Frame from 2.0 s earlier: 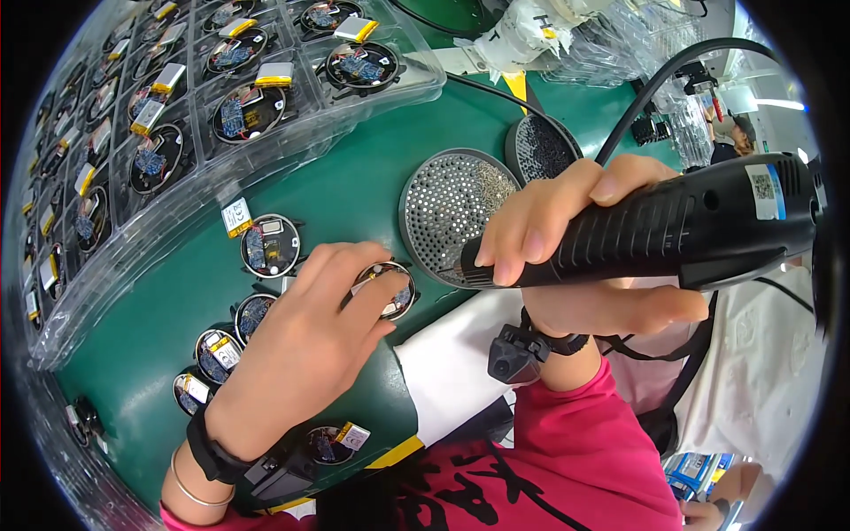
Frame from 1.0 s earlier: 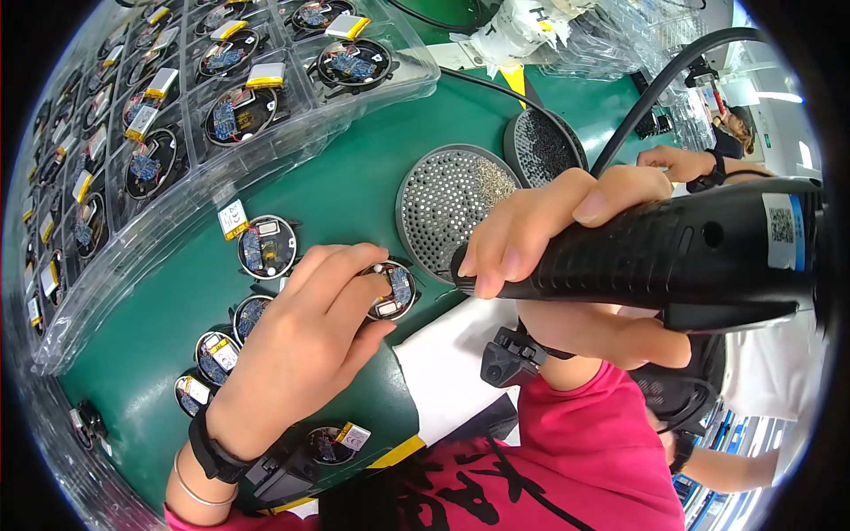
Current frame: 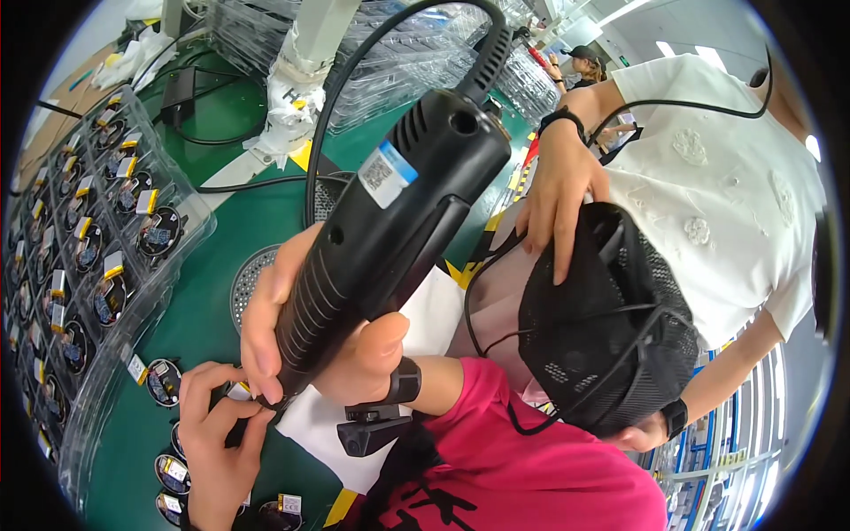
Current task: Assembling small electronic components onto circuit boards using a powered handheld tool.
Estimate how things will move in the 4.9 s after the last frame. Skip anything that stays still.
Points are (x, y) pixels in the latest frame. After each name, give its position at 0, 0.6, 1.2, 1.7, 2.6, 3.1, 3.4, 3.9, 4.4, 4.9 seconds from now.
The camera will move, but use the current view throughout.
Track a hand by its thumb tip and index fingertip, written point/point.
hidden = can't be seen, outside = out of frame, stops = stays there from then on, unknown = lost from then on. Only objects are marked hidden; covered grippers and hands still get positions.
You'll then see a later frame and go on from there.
black electric screwdriver: (379, 239) (333, 237) (316, 223) (306, 228) (318, 237) (364, 230) (366, 223) (367, 234) (388, 240) (386, 275)
round watch case with circuit board and battery: (243, 396) (241, 401) (234, 406) (233, 413) (236, 399) (242, 391) (242, 389) (241, 388) (245, 386) (254, 383)
left hand: (263, 418)/(250, 411) (266, 418)/(249, 412) (249, 423)/(237, 415) (251, 431)/(235, 422) (232, 414)/(222, 394) (239, 412)/(237, 377) (239, 415)/(238, 378) (242, 415)/(236, 387) (251, 415)/(242, 393) (264, 411)/(251, 389)
right hand: (424, 332)/(269, 277) (383, 315)/(248, 281) (311, 261)/(258, 256) (297, 282)/(249, 259) (334, 286)/(244, 276) (379, 299)/(268, 253) (378, 306)/(271, 251) (376, 332)/(275, 265) (414, 342)/(286, 259) (449, 357)/(310, 274)

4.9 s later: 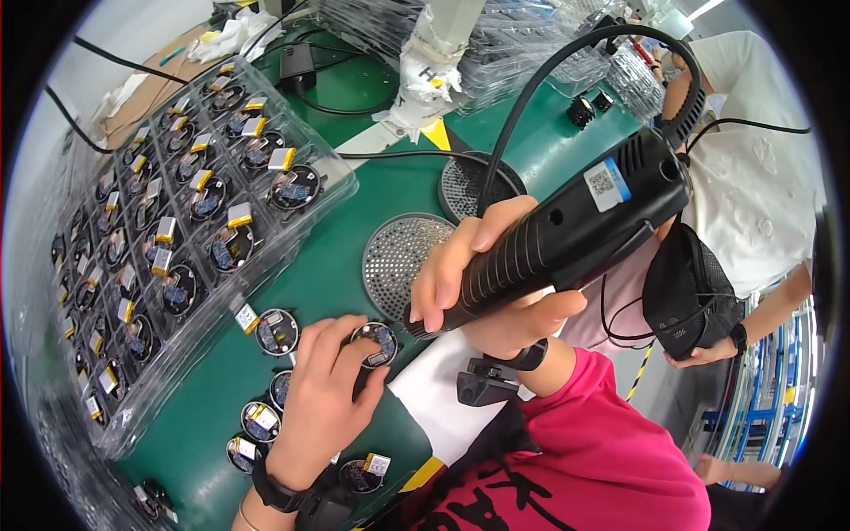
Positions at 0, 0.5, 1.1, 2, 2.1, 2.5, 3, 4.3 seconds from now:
black electric screwdriver: (558, 239) (551, 273) (551, 283) (476, 200) (476, 204) (460, 223) (434, 232) (477, 193)
round watch case with circuit board and battery: (373, 344) (374, 345) (375, 345) (354, 349) (351, 350) (340, 359) hidden (356, 353)
left hand: (376, 373)/(372, 349) (378, 373)/(375, 351) (379, 372)/(375, 348) (369, 364)/(366, 349) (368, 365)/(365, 347) (353, 378)/(352, 361) (344, 381)/(340, 355) (372, 371)/(372, 359)
right hand: (603, 311)/(481, 235) (574, 364)/(453, 274) (523, 409)/(418, 294) (508, 234)/(410, 227) (510, 241)/(410, 230) (482, 275)/(397, 252) (454, 312)/(379, 259) (501, 238)/(420, 226)

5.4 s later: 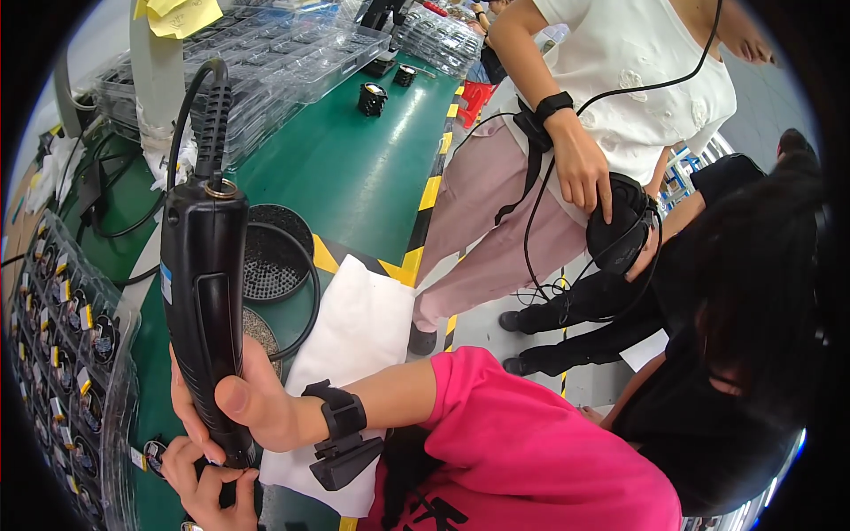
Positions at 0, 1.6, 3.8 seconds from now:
black electric screwdriver: (206, 312) (183, 379) (221, 271)
round watch case with circuit board and battery: hidden (222, 446) (151, 415)
left hand: (246, 471)/(231, 471) (252, 462)/(233, 447) outside
right hand: (228, 386)/(179, 364) (221, 485)/(159, 384) (239, 231)/(191, 279)

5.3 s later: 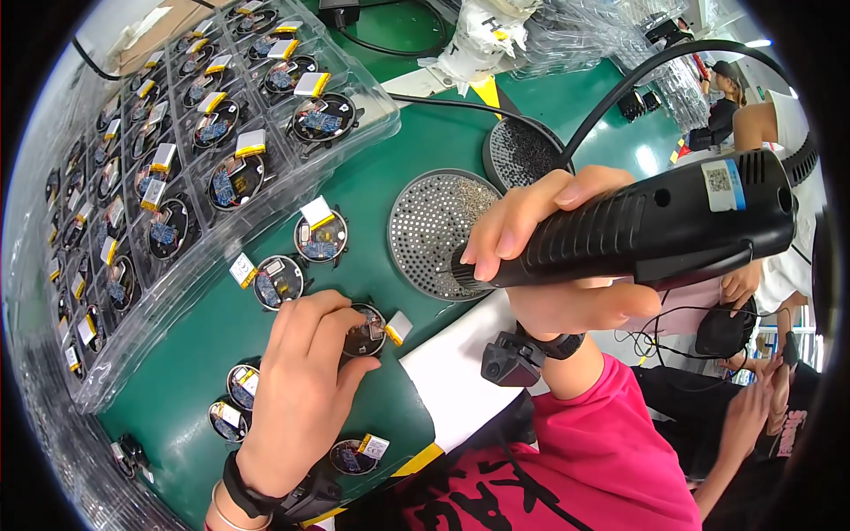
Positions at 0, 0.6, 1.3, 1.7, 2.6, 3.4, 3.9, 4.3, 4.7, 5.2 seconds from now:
black electric screwdriver: (637, 232) (629, 237) (584, 250) (583, 240) (585, 263) (583, 257) (577, 284) (564, 295) (523, 325) (632, 220)
round watch case with circuit board and battery: (360, 331) (360, 332) (377, 336) (376, 338) (378, 336) (379, 336) (382, 332) (382, 329) (382, 329) (371, 316)
left hand: (359, 366)/(354, 322) (355, 334)/(355, 312) (369, 332)/(376, 313) (369, 334)/(376, 313) (365, 343)/(375, 321) (369, 342)/(370, 323) (390, 363)/(372, 329) (400, 364)/(386, 320) (401, 364)/(388, 326) (369, 351)/(389, 316)
right hand: (656, 360)/(566, 185) (672, 357)/(579, 195) (674, 337)/(534, 209) (674, 314)/(552, 195) (645, 372)/(532, 228) (672, 350)/(545, 219) (654, 402)/(530, 248) (646, 412)/(519, 261) (596, 456)/(446, 285) (715, 298)/(612, 153)

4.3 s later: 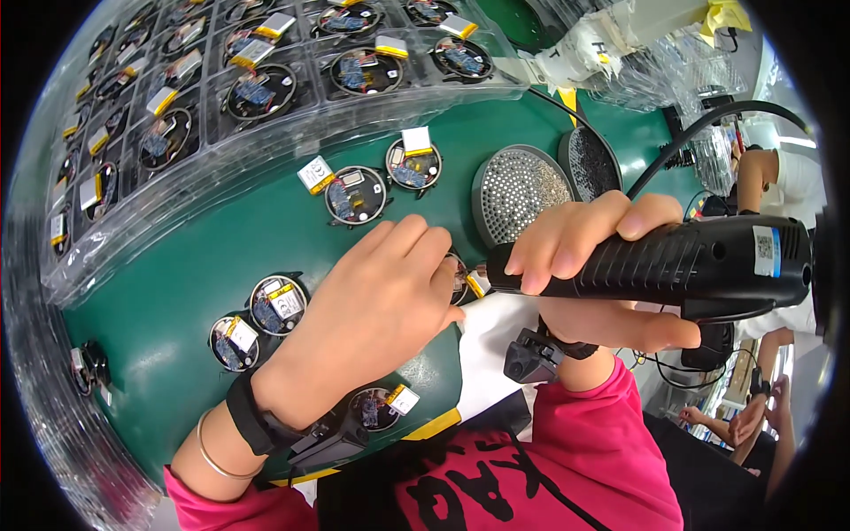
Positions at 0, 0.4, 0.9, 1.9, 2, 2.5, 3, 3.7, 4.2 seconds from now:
black electric screwdriver: (657, 263) (652, 266) (691, 232) (695, 243) (689, 245) (673, 253) (673, 266) (684, 211) (684, 212)
round watch case with circuit board and battery: (442, 277) (443, 276) (434, 261) (440, 262) stops
left hand: (443, 319)/(446, 270) (444, 320)/(447, 276) (416, 299)/(451, 266) (418, 295)/(437, 262) (422, 295)/(441, 264) stops
right hand: (694, 374)/(636, 226) (677, 392)/(595, 224) (734, 309)/(691, 178) (716, 339)/(680, 193) (727, 339)/(688, 200) (694, 369)/(643, 206) (703, 339)/(637, 201) (722, 280)/(662, 162) (714, 285)/(651, 164)

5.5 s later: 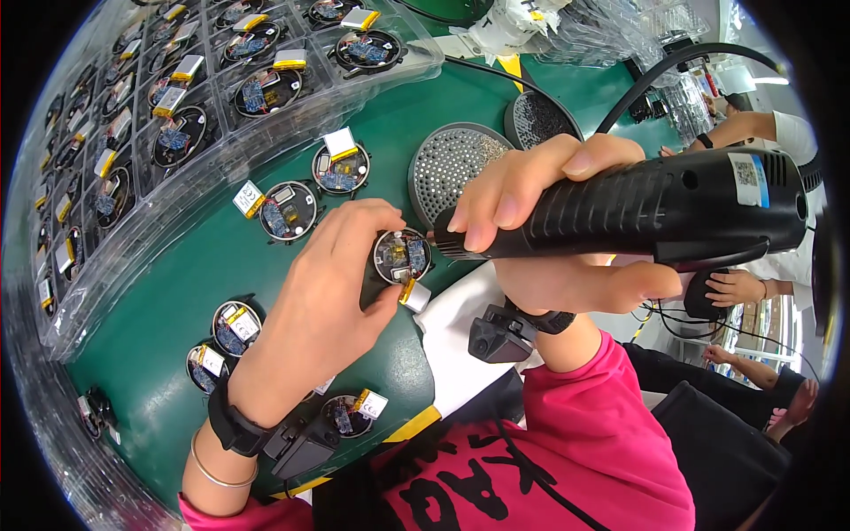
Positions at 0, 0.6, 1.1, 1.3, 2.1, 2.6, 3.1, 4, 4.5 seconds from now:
black electric screwdriver: (631, 212) (614, 195) (611, 194) (613, 192) (624, 208) (625, 203) (605, 168) (601, 163) (598, 157)
round watch case with circuit board and battery: (401, 256) (402, 261) (402, 261) (402, 261) (402, 261) (401, 260) (410, 258) (258, 193) (284, 213)
left hand: (389, 284)/(396, 224) (397, 275)/(396, 260) (393, 276)/(394, 265) (391, 276)/(392, 264) (391, 274)/(391, 263) (389, 293)/(401, 265) (399, 290)/(406, 269) (267, 239)/(234, 193) (281, 254)/(269, 217)
right hand: (686, 325)/(589, 161) (708, 252)/(611, 137) (709, 255)/(608, 134) (710, 258)/(603, 132) (690, 311)/(589, 152) (659, 339)/(541, 166) (686, 231)/(557, 129) (679, 165)/(596, 125) (671, 157)/(585, 123)

